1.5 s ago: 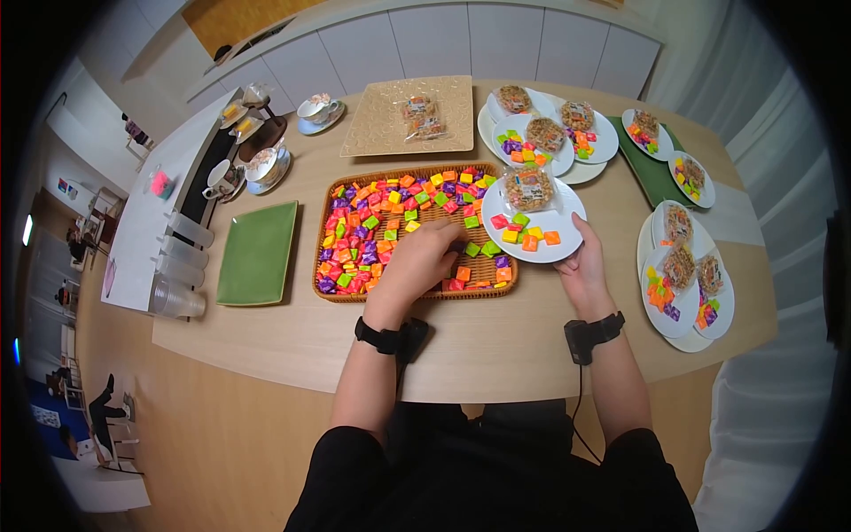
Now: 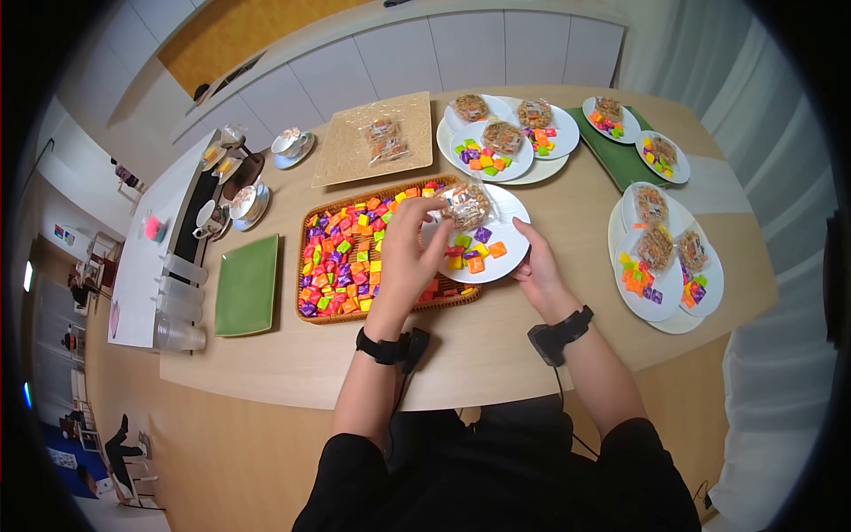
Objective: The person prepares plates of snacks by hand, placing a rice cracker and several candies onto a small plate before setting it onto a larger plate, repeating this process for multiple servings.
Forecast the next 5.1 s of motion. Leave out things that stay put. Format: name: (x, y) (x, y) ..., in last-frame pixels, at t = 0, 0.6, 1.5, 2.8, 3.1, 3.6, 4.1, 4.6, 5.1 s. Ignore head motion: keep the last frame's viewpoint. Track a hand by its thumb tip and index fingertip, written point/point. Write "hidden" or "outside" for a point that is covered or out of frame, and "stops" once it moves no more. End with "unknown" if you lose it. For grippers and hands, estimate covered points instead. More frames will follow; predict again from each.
small white plate with rice cracker and candies: (481, 233) (485, 223) (483, 223) (488, 220) (496, 211) (555, 204) (638, 177) (626, 148) (624, 153)
purple wrapped candies: (479, 242) (490, 231) (488, 231) (491, 227) (497, 218) (550, 213) (629, 185) (620, 156) (619, 158)
left hand: (449, 226)/(444, 208) (429, 238)/(429, 215) (437, 240)/(431, 214) (438, 237)/(435, 211) (452, 238)/(452, 217) (534, 239)/(537, 228) (620, 199)/(622, 197) (616, 162)/(617, 165) (613, 164)/(612, 166)
right hand: (516, 221)/(511, 233) (527, 215)/(518, 226) (524, 216)/(518, 229) (526, 216)/(518, 229) (533, 214)/(524, 226) (587, 224)/(575, 229) (651, 199)/(643, 202) (696, 167)/(692, 171) (691, 172)/(688, 177)

